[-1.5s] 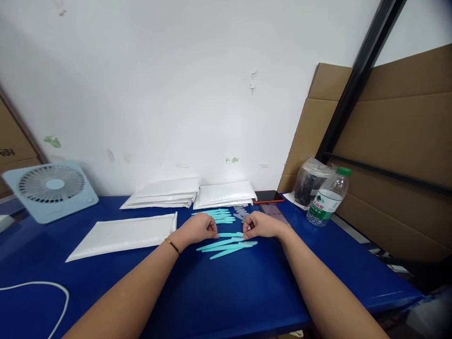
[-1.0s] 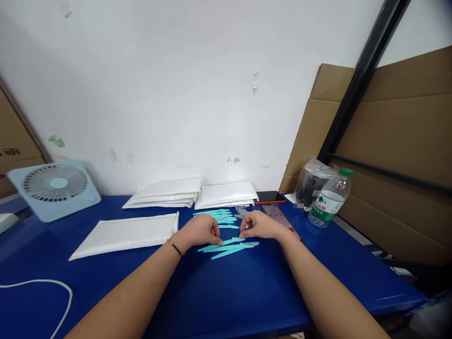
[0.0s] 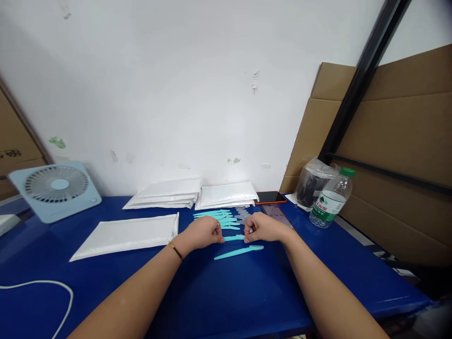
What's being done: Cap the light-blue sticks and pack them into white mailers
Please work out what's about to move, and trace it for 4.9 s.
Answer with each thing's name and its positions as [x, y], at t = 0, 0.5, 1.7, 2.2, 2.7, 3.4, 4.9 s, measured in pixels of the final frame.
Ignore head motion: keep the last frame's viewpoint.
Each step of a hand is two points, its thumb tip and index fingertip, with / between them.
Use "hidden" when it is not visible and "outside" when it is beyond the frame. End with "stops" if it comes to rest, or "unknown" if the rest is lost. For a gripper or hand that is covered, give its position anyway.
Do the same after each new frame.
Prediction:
bunch of light-blue sticks: [222, 219] [222, 219] [231, 246] [229, 249] stops
pile of clear plastic caps: [242, 216] [242, 216] [249, 231] [247, 233] [247, 234] [250, 235] [250, 235]
left hand: [223, 242]/[217, 241] [233, 257]/[227, 248] [237, 246]/[230, 221] [233, 240]/[225, 211] [228, 231]/[227, 210] [217, 223]/[214, 225] [213, 216]/[211, 218]
right hand: [247, 244]/[248, 240] [259, 254]/[255, 245] [253, 220]/[242, 215] [249, 224]/[237, 210] [248, 222]/[236, 210] [245, 220]/[245, 220] [244, 210]/[242, 210]

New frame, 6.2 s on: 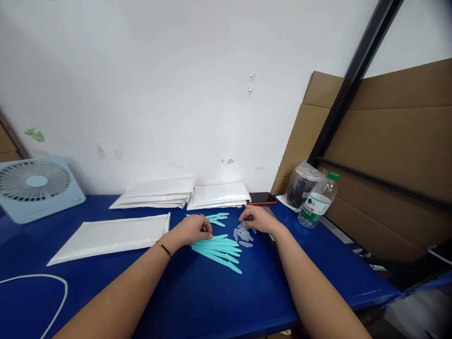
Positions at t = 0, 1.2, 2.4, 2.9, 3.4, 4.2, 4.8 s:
left hand: [210, 236]/[209, 235] [213, 224]/[211, 226] [204, 211]/[204, 213] [205, 210]/[204, 214] [207, 210]/[206, 215] [216, 237]/[213, 239] [213, 219]/[211, 222]
right hand: [245, 224]/[241, 221] [231, 228]/[229, 228] [241, 207]/[240, 207] [239, 203]/[238, 207] [236, 204]/[234, 208] [248, 218]/[247, 218] [240, 212]/[239, 211]

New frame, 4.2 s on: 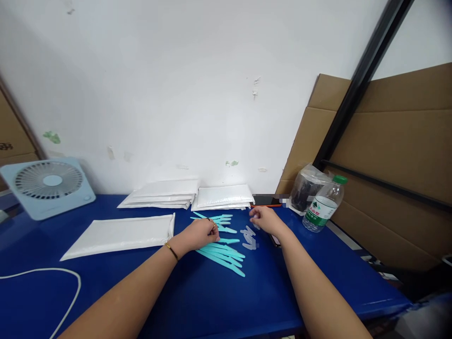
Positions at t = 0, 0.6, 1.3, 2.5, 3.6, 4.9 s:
left hand: [219, 238]/[216, 239] [216, 220]/[214, 223] [217, 227]/[216, 225] [215, 224]/[213, 225] [222, 251]/[220, 245] [217, 225]/[215, 227]
right hand: [252, 221]/[251, 220] [244, 213]/[243, 212] [249, 227]/[251, 227] [243, 229]/[241, 227] [243, 233]/[244, 231] [238, 226]/[237, 222]

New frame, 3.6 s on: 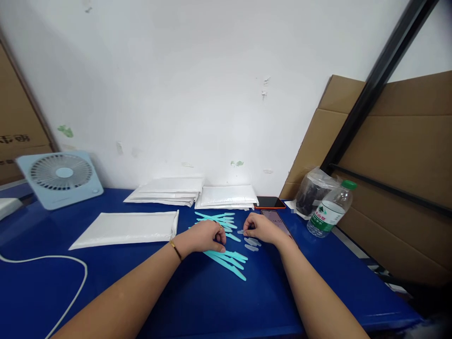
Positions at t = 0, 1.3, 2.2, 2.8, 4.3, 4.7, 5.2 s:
left hand: [224, 250]/[223, 244] [220, 224]/[218, 225] [221, 239]/[220, 231] [223, 227]/[221, 223] [222, 220]/[220, 223] [222, 263]/[224, 248] [222, 223]/[221, 224]
right hand: [246, 233]/[246, 231] [241, 226]/[241, 222] [249, 218]/[248, 216] [241, 221]/[239, 219] [241, 225]/[239, 226] [255, 262]/[250, 252] [251, 222]/[253, 220]

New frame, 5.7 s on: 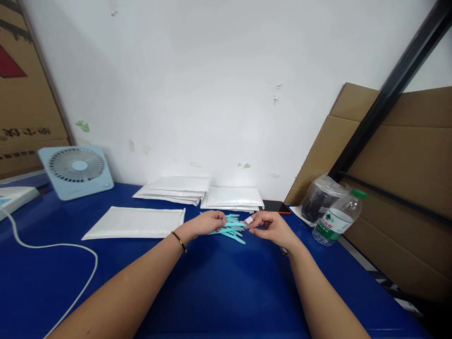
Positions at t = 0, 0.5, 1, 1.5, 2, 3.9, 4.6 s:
white bubble mailer: [138, 222] [138, 222] [138, 222] [138, 222] [138, 222] [205, 238] [227, 232]
bunch of light-blue sticks: [231, 227] [228, 226] [232, 234] [228, 261] outside hidden hidden
left hand: [227, 223]/[224, 228] [225, 239]/[224, 214] [223, 241]/[227, 233] [243, 237]/[238, 243] [238, 268]/[238, 260] [223, 241]/[227, 210] [234, 216]/[233, 201]
right hand: [253, 232]/[252, 229] [242, 240]/[238, 226] [241, 241]/[235, 232] [215, 222]/[229, 220] [240, 307]/[245, 301] unknown

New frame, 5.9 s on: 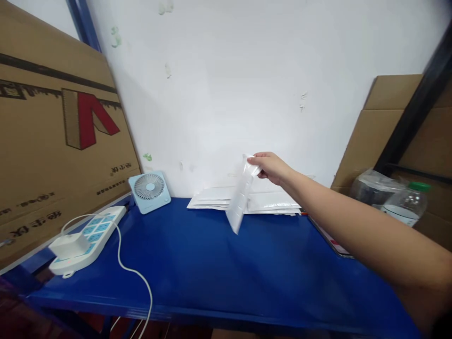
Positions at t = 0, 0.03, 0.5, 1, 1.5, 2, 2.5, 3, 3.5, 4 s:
white bubble mailer: [241, 195] [235, 188] [227, 186] stops
white bubble mailer: [272, 199] [272, 199] [272, 199] [274, 195] [269, 240] [247, 214] [237, 203] [191, 213] [210, 222] [213, 220]
bunch of light-blue sticks: hidden hidden hidden hidden hidden hidden [290, 249] [278, 242] [278, 247] [284, 261]
right hand: [248, 163]/[254, 166] [246, 161]/[251, 165] [272, 187]/[275, 181] [296, 188]/[298, 186] [352, 271]/[338, 271] [320, 252]/[305, 245] [290, 228]/[287, 235] [296, 221]/[295, 233] [280, 231]/[281, 224] [267, 251]/[267, 240]

